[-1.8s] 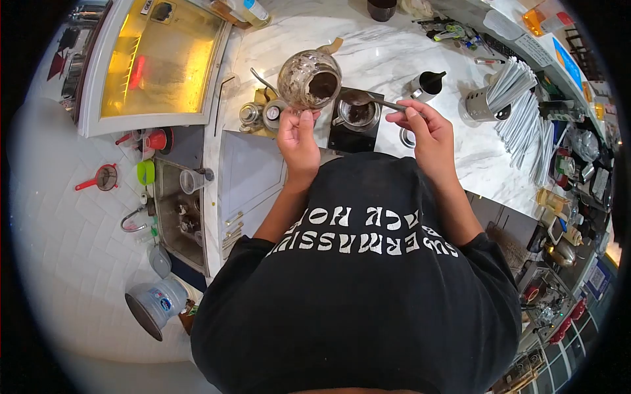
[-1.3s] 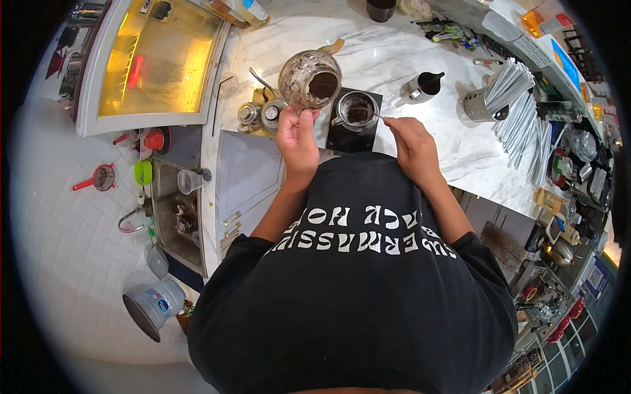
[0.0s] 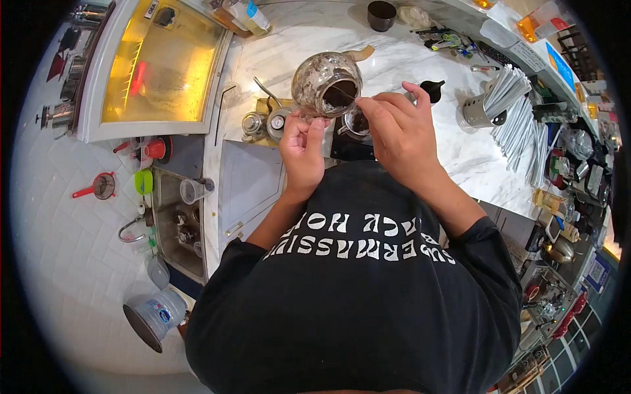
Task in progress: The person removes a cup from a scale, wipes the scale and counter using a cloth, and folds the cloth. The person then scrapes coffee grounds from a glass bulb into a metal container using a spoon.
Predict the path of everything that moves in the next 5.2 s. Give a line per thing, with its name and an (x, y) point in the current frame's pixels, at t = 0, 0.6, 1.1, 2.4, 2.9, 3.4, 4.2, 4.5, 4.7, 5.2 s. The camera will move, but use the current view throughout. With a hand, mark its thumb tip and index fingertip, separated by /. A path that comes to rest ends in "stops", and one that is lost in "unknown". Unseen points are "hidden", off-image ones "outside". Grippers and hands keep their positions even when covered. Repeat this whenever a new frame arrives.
glass bulb with coffee grounds: (326, 85) (329, 71) (321, 70) (312, 69) (316, 68) (316, 68) (309, 80) (321, 80) (333, 83) (329, 80)
metal spoon: (352, 98) (352, 95) (348, 91) (330, 99) (353, 82) (390, 113) (379, 129) (379, 123) (361, 113) (348, 107)
left hand: (318, 121)/(317, 134) (318, 108)/(314, 120) (313, 108)/(308, 117) (302, 105)/(298, 117) (306, 100)/(303, 113) (302, 97)/(306, 104) (297, 109)/(303, 113) (306, 111)/(305, 123) (315, 115)/(312, 124) (314, 114)/(308, 123)
right hand: (371, 118)/(361, 100) (373, 120)/(358, 98) (363, 117)/(357, 96) (344, 100)/(333, 100) (378, 89)/(369, 83) (413, 129)/(406, 120) (394, 144)/(390, 136) (408, 148)/(403, 137) (378, 135)/(374, 122) (365, 129)/(358, 115)

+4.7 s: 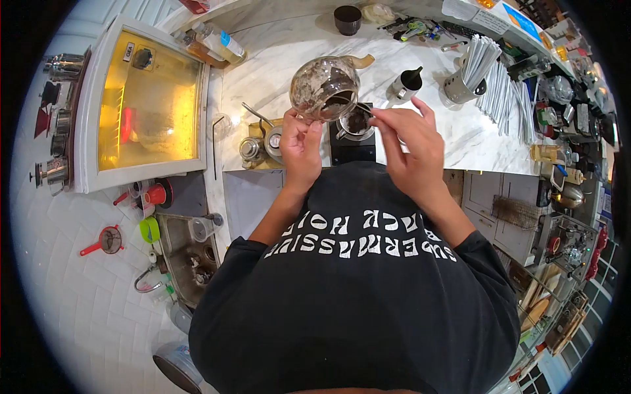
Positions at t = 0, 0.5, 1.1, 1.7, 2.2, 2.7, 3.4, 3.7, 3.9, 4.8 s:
glass bulb with coffee grounds: (324, 89) (320, 87) (326, 82) (326, 83) (310, 79) (311, 83) (313, 92) (311, 96) (312, 103) (326, 102)
metal spoon: (361, 107) (347, 106) (354, 101) (352, 101) (375, 104) (381, 126) (384, 124) (383, 124) (394, 114) (352, 126)
left hand: (315, 122)/(313, 132) (313, 122)/(309, 131) (320, 117)/(316, 128) (323, 119)/(316, 129) (304, 113)/(307, 122) (307, 114)/(308, 125) (308, 124)/(308, 135) (308, 128)/(306, 141) (307, 137)/(303, 149) (320, 137)/(315, 150)
right hand: (381, 124)/(375, 112) (366, 123)/(358, 110) (368, 118)/(362, 105) (376, 104)/(359, 101) (408, 115)/(395, 108) (396, 135)/(390, 128) (398, 137)/(394, 129) (398, 134)/(394, 126) (425, 137)/(418, 126) (369, 140)/(362, 129)

